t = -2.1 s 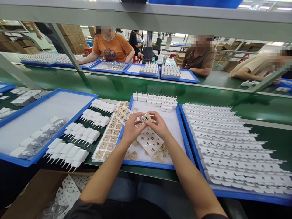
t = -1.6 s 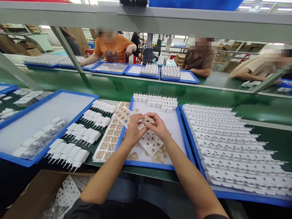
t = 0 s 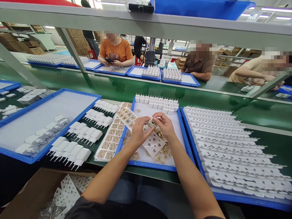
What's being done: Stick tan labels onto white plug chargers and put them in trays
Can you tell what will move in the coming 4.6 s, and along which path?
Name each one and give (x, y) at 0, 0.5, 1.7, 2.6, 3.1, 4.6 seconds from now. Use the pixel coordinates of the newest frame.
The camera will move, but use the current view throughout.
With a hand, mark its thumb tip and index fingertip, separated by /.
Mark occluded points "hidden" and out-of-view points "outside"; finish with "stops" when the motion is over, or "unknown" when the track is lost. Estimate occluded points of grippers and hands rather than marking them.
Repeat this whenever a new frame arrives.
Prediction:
white plug charger: (151, 123) (150, 123) (150, 124) (150, 124) (151, 124) (68, 115)
tan label: (152, 123) (151, 125) (151, 124) (154, 126) (156, 129) hidden
left hand: (153, 127)/(151, 119) (151, 127)/(153, 121) (153, 127)/(151, 120) (152, 127)/(153, 120) (152, 128)/(153, 120) (139, 122)/(133, 127)
right hand: (155, 118)/(154, 118) (153, 122)/(154, 120) (154, 121)/(154, 121) (154, 119)/(152, 119) (155, 118)/(153, 119) (150, 124)/(148, 120)

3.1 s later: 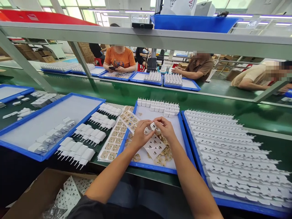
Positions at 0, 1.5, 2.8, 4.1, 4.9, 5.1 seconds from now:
white plug charger: (153, 126) (78, 117) stops
white plug charger: hidden hidden hidden (149, 108) (152, 118) (151, 120)
tan label: hidden hidden (144, 129) (160, 119) (156, 124) (157, 122)
left hand: (154, 130)/(154, 123) (141, 124)/(136, 129) (143, 127)/(141, 123) (154, 110)/(150, 106) (153, 122)/(154, 117) (154, 124)/(153, 117)
right hand: (156, 121)/(155, 122) (152, 127)/(150, 123) (145, 131)/(144, 131) (163, 118)/(163, 118) (157, 122)/(159, 122) (160, 119)/(161, 119)

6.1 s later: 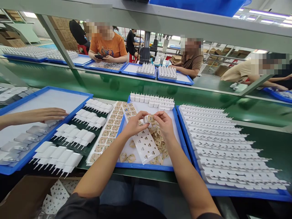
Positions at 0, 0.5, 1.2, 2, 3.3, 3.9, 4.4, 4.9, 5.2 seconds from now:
white plug charger: (148, 119) (147, 119) (149, 118) (150, 120) (151, 121) (146, 116) (93, 108) (75, 114) (64, 117)
tan label: (151, 119) (150, 119) (151, 118) (152, 121) (153, 122) (162, 115) hidden hidden hidden
left hand: (148, 124)/(150, 116) (148, 124)/(149, 116) (149, 124)/(149, 116) (150, 123)/(151, 120) (150, 124)/(151, 120) (149, 121)/(145, 114) (102, 109)/(98, 107) unknown
right hand: (154, 116)/(156, 116) (152, 116)/(155, 116) (155, 115)/(157, 113) (154, 117)/(155, 117) (156, 117)/(156, 118) (160, 114)/(159, 113) (152, 120)/(151, 118) (150, 121)/(148, 121) (146, 123)/(145, 121)

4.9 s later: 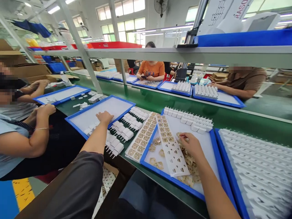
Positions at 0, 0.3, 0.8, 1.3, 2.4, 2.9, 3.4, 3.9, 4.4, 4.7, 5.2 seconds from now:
white plug charger: (129, 116) (122, 117) (111, 118) stops
white plug charger: hidden hidden hidden hidden hidden hidden (186, 119) (182, 131) (181, 132) stops
white sheet of tan labels: (170, 145) (170, 145) (172, 148) (175, 149) (174, 150) (174, 147) stops
tan label: hidden hidden hidden hidden (174, 137) (186, 132) (188, 134) (188, 138) (186, 136) (185, 134) (184, 134)
right hand: (181, 137)/(179, 136) (177, 138)/(176, 136) (177, 138)/(175, 134) (177, 139)/(177, 136) (177, 139)/(176, 140) (190, 131)/(191, 131) (190, 133)/(190, 132) (191, 136)/(191, 135) (189, 134)/(190, 133) stops

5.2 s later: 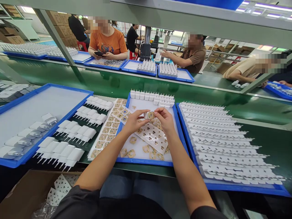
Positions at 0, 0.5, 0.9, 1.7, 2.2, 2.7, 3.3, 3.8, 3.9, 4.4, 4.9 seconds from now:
white plug charger: (148, 116) (148, 116) (148, 116) (147, 114) (150, 117) (150, 118) (150, 117) (147, 114) (145, 113) (60, 100) hidden
tan label: (151, 115) (150, 115) (150, 115) (148, 114) (152, 117) (151, 119) (151, 117) (161, 111) (154, 116) (148, 117) hidden
left hand: (150, 121)/(150, 111) (150, 120)/(150, 111) (150, 120)/(150, 111) (150, 119)/(146, 112) (150, 120)/(149, 114) (151, 121)/(151, 116) (152, 122)/(150, 115) (149, 119)/(147, 111) (148, 118)/(146, 110) (80, 98)/(72, 98) (65, 98)/(58, 101)
right hand: (154, 112)/(156, 112) (154, 112)/(155, 112) (153, 113)/(154, 112) (150, 116)/(149, 110) (148, 118)/(150, 112) (153, 115)/(152, 114) (154, 113)/(152, 111) (160, 110)/(160, 109) (156, 114)/(156, 112) (150, 117)/(150, 116) (148, 120)/(146, 119)

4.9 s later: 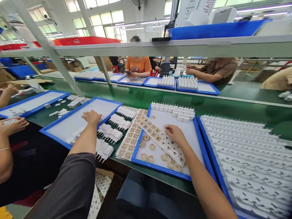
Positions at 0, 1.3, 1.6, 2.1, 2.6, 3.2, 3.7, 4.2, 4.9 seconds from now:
white plug charger: hidden hidden hidden hidden hidden (178, 112) (171, 120) (173, 122) (168, 121)
tan label: hidden hidden hidden (161, 129) (188, 118) (189, 118) (177, 124) (178, 123) (174, 124)
left hand: (108, 107)/(103, 109) (160, 134)/(161, 133) (159, 133)/(161, 131) (160, 133)/(163, 130) (166, 125)/(168, 120) (181, 119)/(181, 115) (169, 118)/(167, 116) (174, 126)/(172, 120) (172, 126)/(172, 119)
right hand: (167, 130)/(165, 129) (163, 136)/(161, 135) (163, 137)/(160, 136) (163, 136)/(162, 137) (192, 117)/(192, 118) (193, 118)/(193, 119) (178, 123)/(179, 123) (180, 121)/(180, 120) (177, 121)/(178, 121)

